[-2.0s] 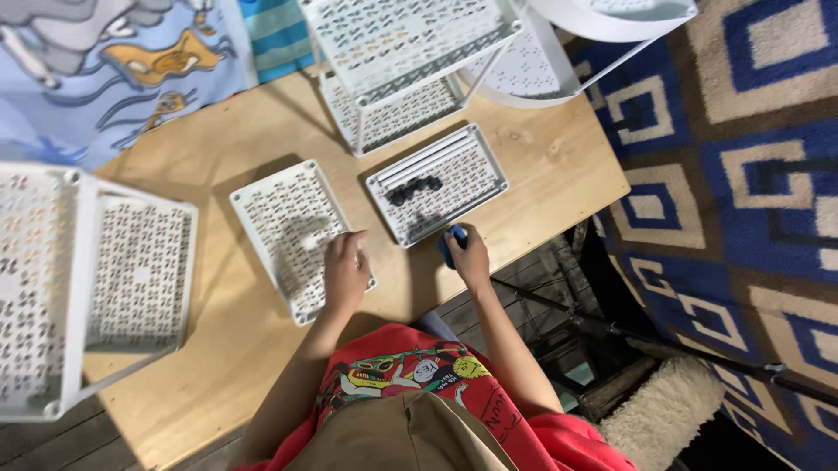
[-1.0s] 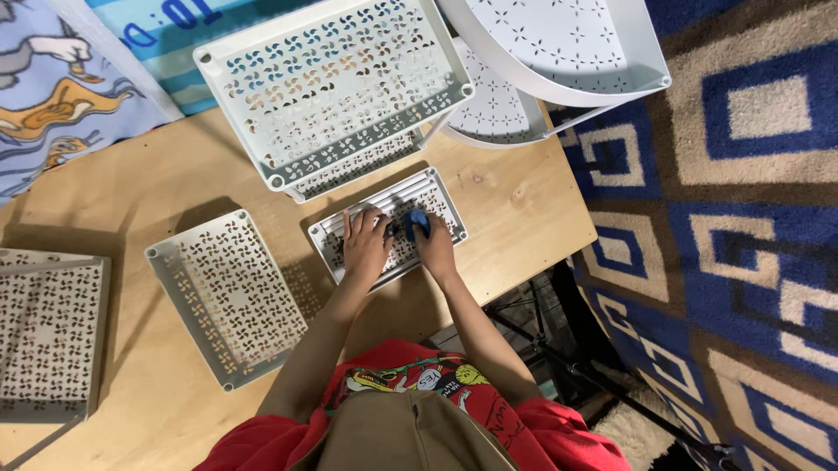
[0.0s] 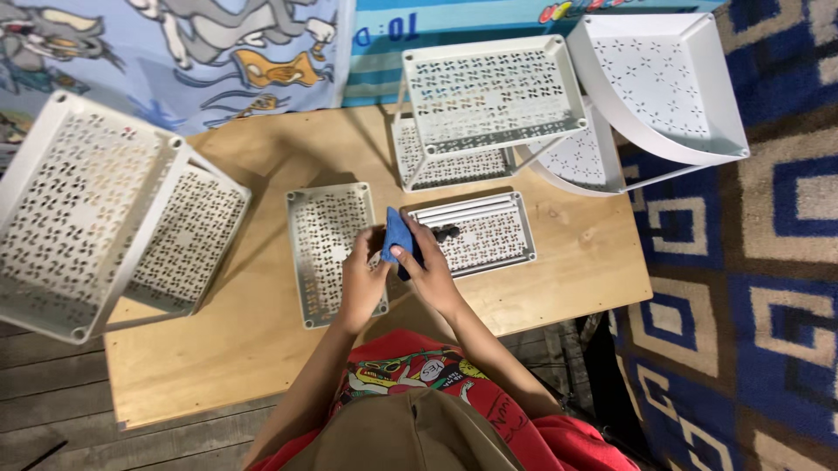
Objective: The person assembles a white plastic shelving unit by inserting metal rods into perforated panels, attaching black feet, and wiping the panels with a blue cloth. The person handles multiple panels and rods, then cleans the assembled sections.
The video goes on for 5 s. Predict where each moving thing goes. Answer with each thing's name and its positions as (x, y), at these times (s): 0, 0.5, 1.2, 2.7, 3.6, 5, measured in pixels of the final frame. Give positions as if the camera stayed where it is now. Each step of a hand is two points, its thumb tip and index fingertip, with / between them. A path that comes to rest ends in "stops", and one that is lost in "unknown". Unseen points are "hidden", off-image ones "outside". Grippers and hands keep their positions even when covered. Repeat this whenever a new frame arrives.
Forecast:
blue cloth: (397, 237) (357, 261) (355, 254) (343, 263) (326, 256) (333, 256)
black caster wheel: (377, 239) (337, 257) (333, 263) (324, 262) hidden hidden
left hand: (392, 254)/(379, 231) (345, 273)/(329, 253) (333, 276)/(323, 258) (318, 267)/(323, 255) (327, 276)/(314, 267) (325, 272)/(324, 260)
right hand: (393, 251)/(401, 217) (352, 254)/(353, 248) (357, 244)/(349, 248) (331, 265)/(342, 247) (318, 255)/(331, 253) (324, 257)/(340, 254)

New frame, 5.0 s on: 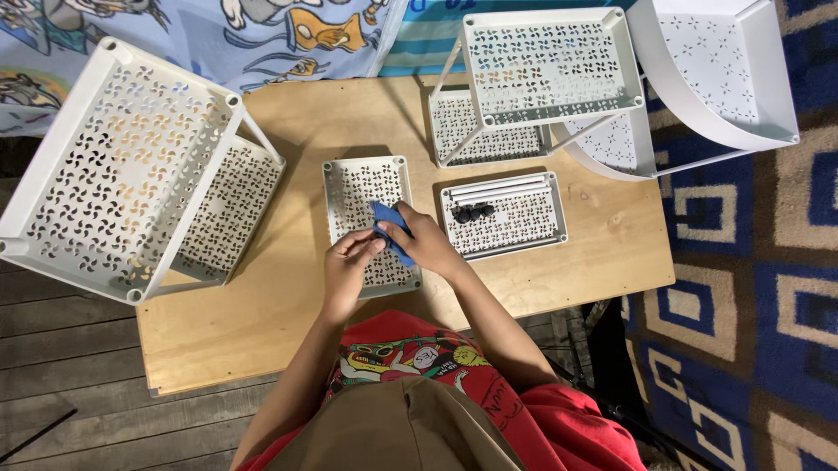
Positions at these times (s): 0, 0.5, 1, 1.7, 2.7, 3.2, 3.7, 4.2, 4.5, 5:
blue cloth: (390, 226) (411, 255) (387, 260) (488, 262) (520, 229) (541, 208) (541, 206) (477, 236) (443, 238) (411, 261)
black caster wheel: (484, 209) (484, 209) (484, 209) (484, 209) (489, 212) (519, 204) (517, 211) (458, 235) (423, 238) (386, 257)
left hand: (379, 242)/(376, 231) (367, 242)/(359, 231) (372, 238)/(360, 229) (451, 235)/(449, 223) (494, 219)/(491, 205) (529, 210)/(526, 196) (517, 224)/(511, 200) (467, 249)/(462, 233) (426, 255)/(421, 235) (385, 266)/(386, 256)
right hand: (383, 226)/(396, 225) (404, 251)/(406, 226) (380, 257)/(380, 233) (486, 256)/(491, 246) (519, 229)/(522, 220) (549, 199)/(542, 193) (554, 204)/(546, 191) (470, 237)/(472, 231) (436, 236)/(440, 234) (401, 263)/(403, 252)

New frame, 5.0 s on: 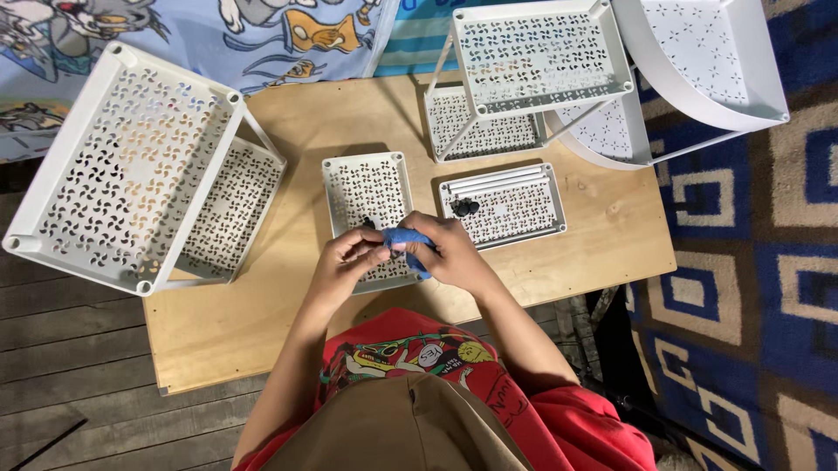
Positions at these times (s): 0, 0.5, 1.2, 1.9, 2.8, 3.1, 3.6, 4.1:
blue cloth: (407, 245) (402, 229) (407, 219) (421, 212) (391, 232) (405, 225) (392, 227) (387, 221)
black caster wheel: (384, 245) (376, 246) (386, 234) (375, 223) (368, 243) (380, 224) (369, 225) (367, 217)
left hand: (383, 253)/(383, 244) (394, 253)/(390, 234) (376, 228)/(381, 224) (388, 228)/(379, 213) (380, 237)/(374, 227) (384, 234)/(381, 211) (376, 231)/(372, 212) (375, 228)/(362, 211)
right hand: (397, 246)/(398, 236) (395, 239)/(395, 222) (407, 228)/(401, 204) (416, 211)/(412, 198) (386, 228)/(390, 216) (399, 217)/(401, 208) (384, 223)/(386, 215) (379, 214)/(393, 207)

